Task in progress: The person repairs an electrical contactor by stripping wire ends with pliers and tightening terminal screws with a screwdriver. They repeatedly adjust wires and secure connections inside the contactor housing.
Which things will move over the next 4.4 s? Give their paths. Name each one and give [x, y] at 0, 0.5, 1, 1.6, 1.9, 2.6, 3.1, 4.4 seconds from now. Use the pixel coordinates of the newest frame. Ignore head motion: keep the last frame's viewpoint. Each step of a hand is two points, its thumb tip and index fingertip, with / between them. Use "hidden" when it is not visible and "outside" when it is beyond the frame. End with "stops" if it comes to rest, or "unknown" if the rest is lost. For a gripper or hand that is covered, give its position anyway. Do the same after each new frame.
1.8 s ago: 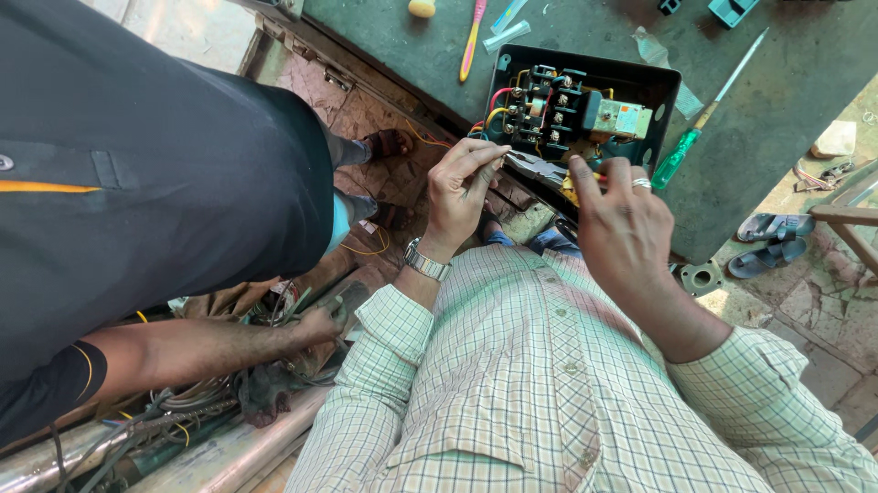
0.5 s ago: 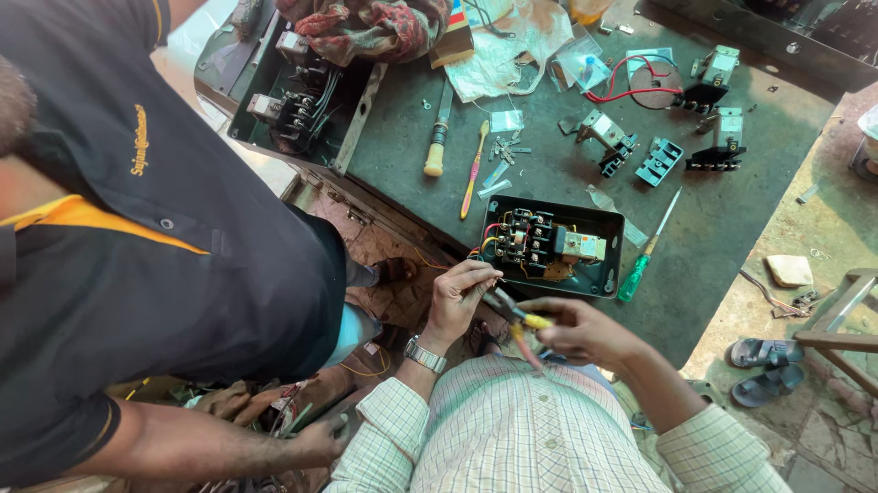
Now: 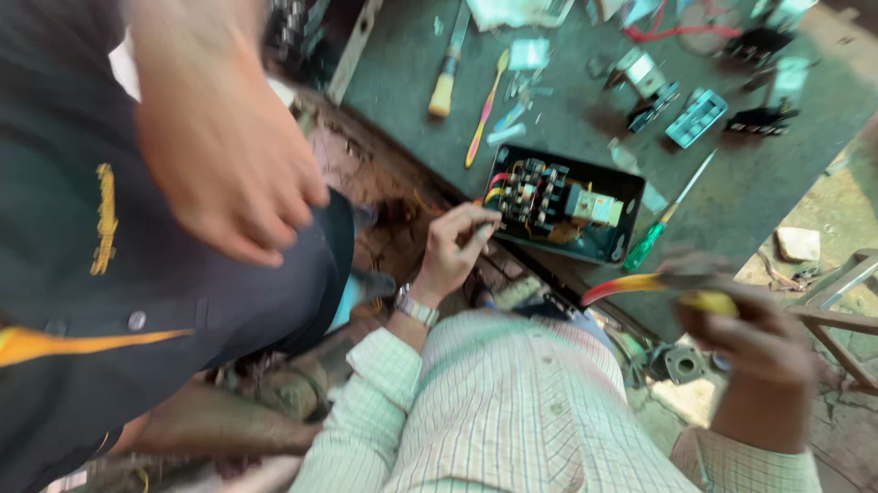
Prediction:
pliers with red and yellow handles: [672, 288] [816, 230] [770, 189] [748, 182] [735, 192] [715, 229] [646, 277] [526, 282]
yellow contactor wire: [490, 197] [484, 202] [484, 199] [476, 203] [468, 206] [471, 208] [466, 210] [482, 210]
left hand: [490, 228]/[496, 220] [479, 226]/[492, 216] [489, 217]/[494, 217] [459, 212]/[477, 219] [450, 211]/[466, 222] [470, 224]/[469, 235] [457, 253]/[460, 250] [470, 250]/[484, 243]
right hand: [708, 320]/[683, 291] [846, 232]/[805, 211] [756, 214]/[748, 172] [738, 208]/[732, 169] [720, 217]/[714, 171] [694, 244]/[703, 207] [616, 285]/[645, 258] [482, 270]/[511, 271]

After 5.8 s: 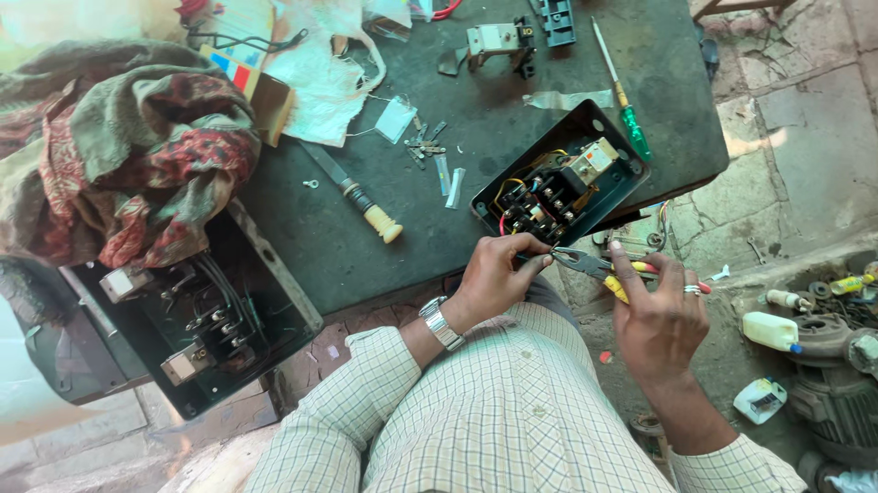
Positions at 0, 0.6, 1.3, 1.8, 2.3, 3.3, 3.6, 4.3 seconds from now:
pliers with red and yellow handles: [617, 273] [609, 312] [615, 272] [609, 310] [633, 274] [597, 305] [619, 279] [611, 252]
left hand: [547, 261]/[546, 251] [540, 275]/[544, 263] [539, 267]/[541, 256] [538, 275]/[541, 265] [539, 266]/[543, 254] [540, 282]/[545, 270] [538, 279]/[540, 269] [541, 264]/[540, 257]
right hand: [618, 285]/[612, 246] [599, 312]/[598, 320] [617, 281]/[613, 245] [588, 311]/[610, 325] [633, 290]/[624, 243] [596, 320]/[600, 319] [618, 299]/[617, 253] [638, 266]/[613, 227]

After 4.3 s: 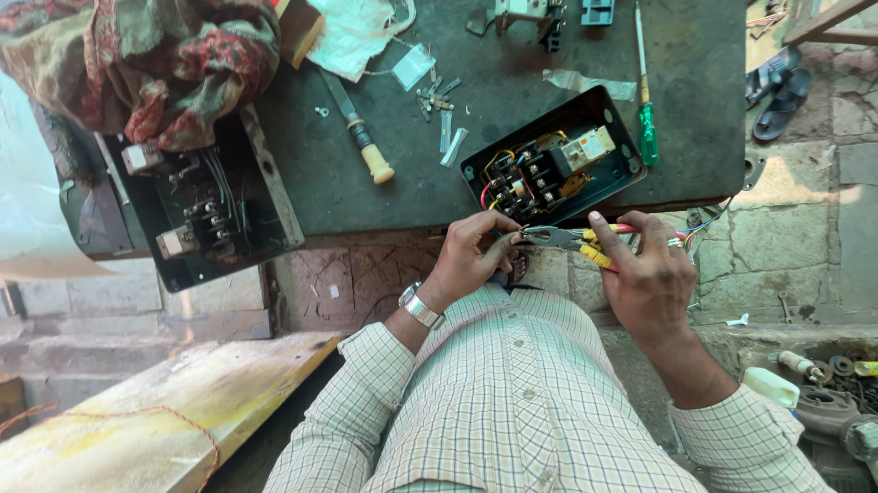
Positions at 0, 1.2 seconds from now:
right hand: [611, 259]/[593, 215] [619, 228]/[591, 195]

